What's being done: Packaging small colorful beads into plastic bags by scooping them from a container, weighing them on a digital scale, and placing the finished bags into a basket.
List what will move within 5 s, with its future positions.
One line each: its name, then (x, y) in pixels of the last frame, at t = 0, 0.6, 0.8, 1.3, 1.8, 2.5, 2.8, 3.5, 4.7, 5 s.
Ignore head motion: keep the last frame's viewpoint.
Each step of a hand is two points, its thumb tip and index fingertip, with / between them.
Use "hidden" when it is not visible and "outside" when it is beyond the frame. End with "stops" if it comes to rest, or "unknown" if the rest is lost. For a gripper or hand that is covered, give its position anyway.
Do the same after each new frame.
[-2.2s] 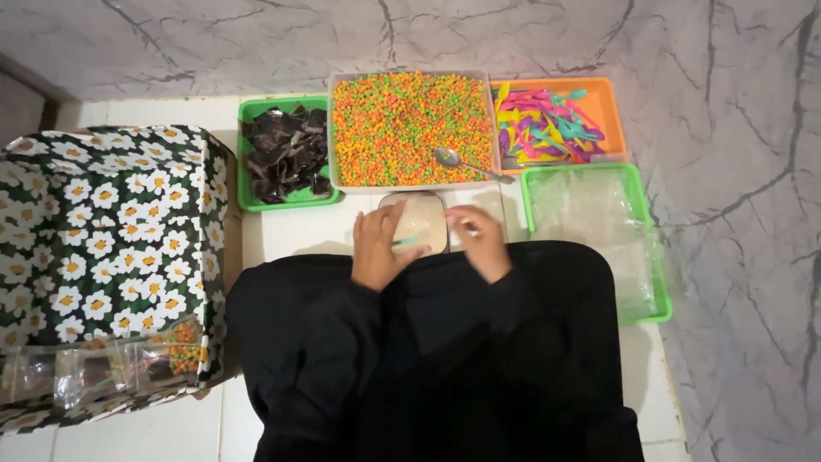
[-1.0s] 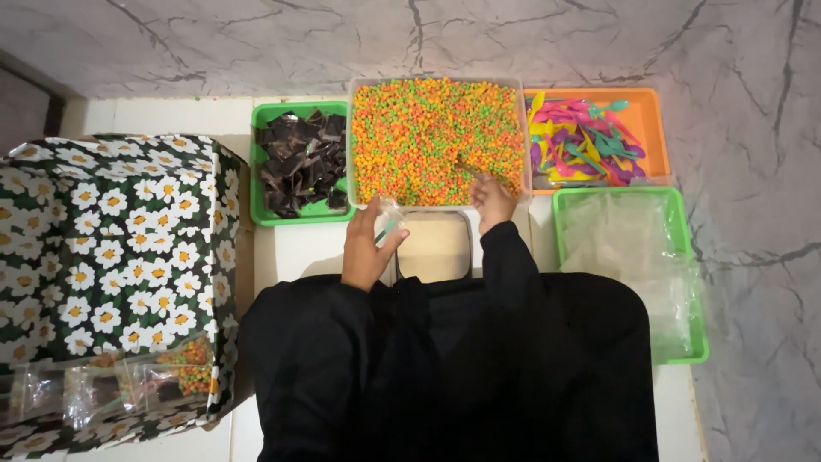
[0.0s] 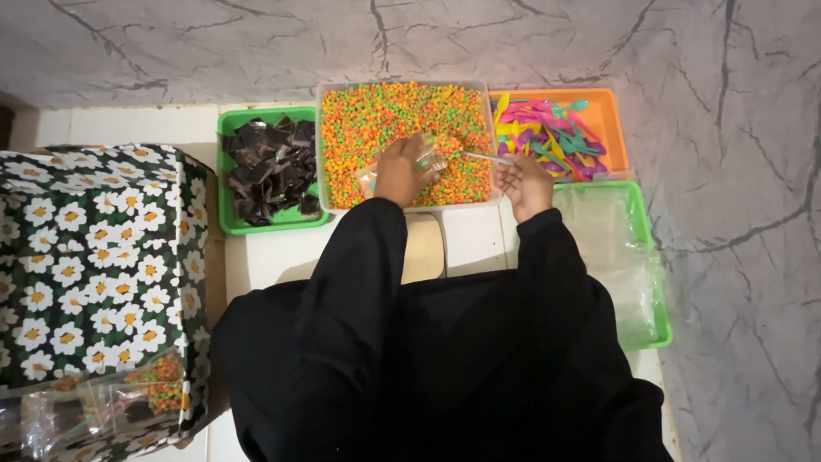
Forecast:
small clear plastic bag: (418, 167) (405, 148) (375, 154) (365, 183) (404, 163) (424, 151) (419, 142) (386, 145) (409, 153) (393, 162)
metal spoon: (472, 154) (456, 131) (478, 134) (463, 178) (479, 150) (469, 144) (464, 129) (460, 181) (488, 152) (461, 186)
left hand: (435, 178)/(419, 138) (427, 165)/(396, 118) (401, 172)/(359, 128) (378, 190)/(364, 165) (417, 182)/(398, 142) (441, 173)/(411, 129) (440, 158)/(405, 119) (413, 155)/(377, 125) (413, 163)/(402, 134) (398, 177)/(379, 140)
right hand: (519, 156)/(511, 155) (499, 139)/(492, 130) (520, 142)/(508, 139) (492, 182)/(486, 182) (523, 156)/(512, 155) (510, 147)/(499, 145) (503, 139)/(492, 134) (488, 194)/(485, 189) (508, 170)/(503, 160) (490, 198)/(486, 195)

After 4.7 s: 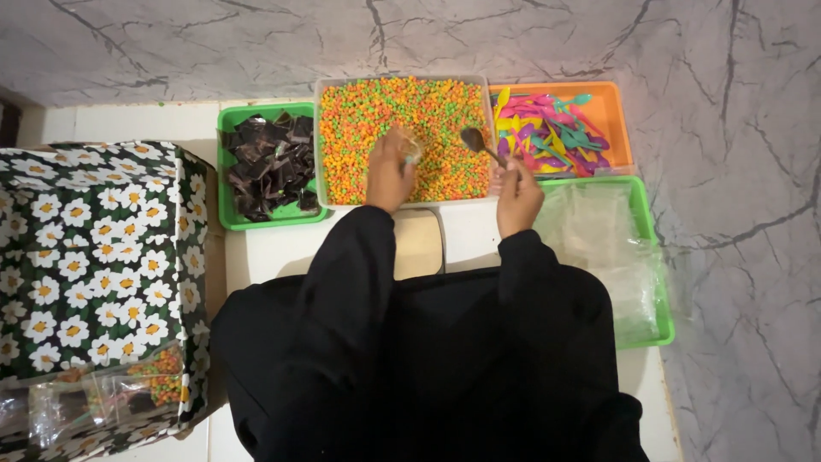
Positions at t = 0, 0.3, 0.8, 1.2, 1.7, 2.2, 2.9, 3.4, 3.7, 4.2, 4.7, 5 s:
small clear plastic bag: (407, 150) (390, 159) (415, 170) (429, 161) (396, 158) (368, 239) (407, 285) (403, 282) (397, 266) (409, 203) (414, 201) (429, 209)
metal spoon: (486, 149) (461, 183) (472, 160) (468, 155) (469, 165) (471, 183) stops
left hand: (411, 160)/(400, 131) (396, 174)/(377, 137) (425, 182)/(408, 151) (444, 177)/(417, 137) (408, 155)/(381, 127) (356, 180)/(343, 170) (406, 232)/(393, 212) (410, 246)/(391, 239) (405, 234)/(393, 217) (372, 230)/(358, 212) (391, 289)/(383, 277) (392, 306)/(379, 299)
right hand: (507, 167)/(501, 157) (490, 195)/(487, 192) (516, 170)/(508, 166) (507, 163)/(499, 156) (506, 182)/(499, 181) (500, 210)/(496, 208) (413, 257)/(422, 229) (417, 251)/(426, 240) (420, 241)/(430, 216) (431, 198)/(439, 190) (433, 204)/(440, 196) (442, 215)/(450, 211)

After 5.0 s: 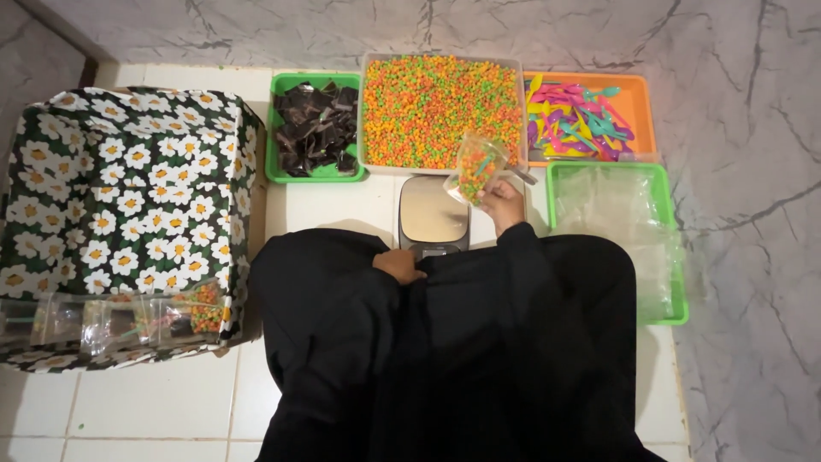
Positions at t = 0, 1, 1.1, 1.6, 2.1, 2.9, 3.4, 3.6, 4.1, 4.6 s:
small clear plastic bag: (475, 171) (438, 208) (438, 208) (443, 213) (436, 211) (436, 211) (436, 211) (436, 211) (424, 192) (326, 164)
left hand: (423, 274)/(411, 268) (429, 276)/(413, 268) (430, 277)/(414, 268) (428, 280)/(411, 270) (430, 277)/(413, 262) (426, 274)/(412, 272) (430, 280)/(417, 283) (419, 257)/(403, 252) (343, 217)/(332, 201) (348, 192)/(309, 142)
right hand: (477, 191)/(486, 188) (451, 223)/(456, 220) (453, 218)/(461, 217) (476, 210)/(477, 213) (474, 218)/(480, 220) (478, 227)/(481, 232) (475, 211)/(492, 204) (476, 218)/(493, 209) (451, 199)/(453, 193) (350, 174)/(351, 169)

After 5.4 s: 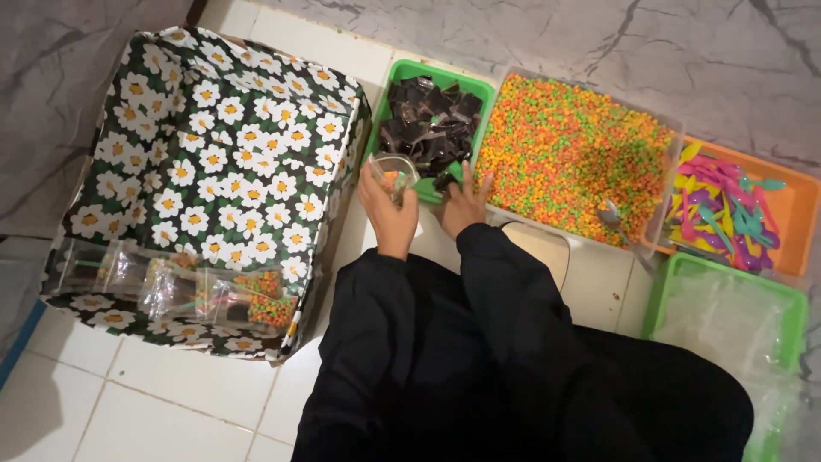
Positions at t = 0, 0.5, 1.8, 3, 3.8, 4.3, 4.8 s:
small clear plastic bag: (394, 177) (414, 188) (542, 338) (545, 357) (561, 365) (575, 370) (588, 377)
small dark brown sachet: (444, 181) (493, 195) (529, 314) hidden (551, 340) (561, 342) (572, 345)
left hand: (409, 192)/(370, 161) (428, 208)/(398, 166) (530, 340)/(528, 282) (530, 330)/(531, 310) (551, 330)/(552, 318) (567, 327)/(563, 319) (575, 320)/(571, 313)
right hand: (438, 204)/(451, 198) (499, 197)/(503, 191) (544, 313)/(548, 306) (556, 343)/(556, 325) (566, 335)/(575, 324) (578, 334)/(578, 329) (599, 342)/(599, 336)

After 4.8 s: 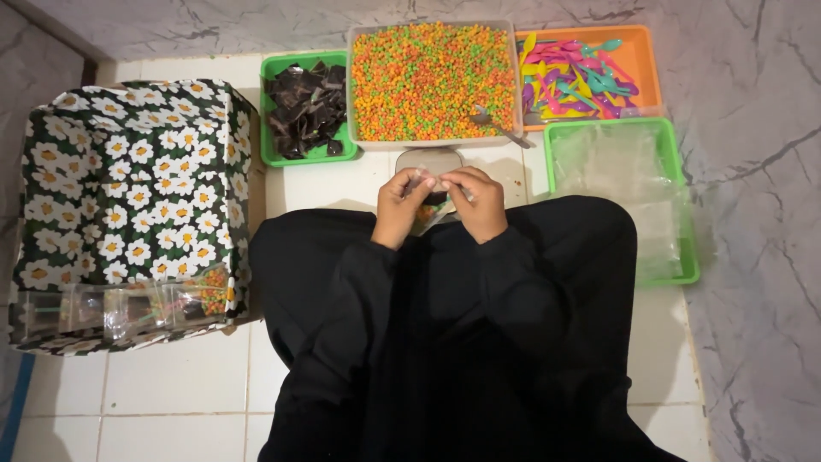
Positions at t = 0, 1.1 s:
small clear plastic bag: (432, 201) (412, 193)
small dark brown sachet: (435, 198) (410, 188)
left hand: (432, 180)/(429, 177) (404, 168)/(402, 164)

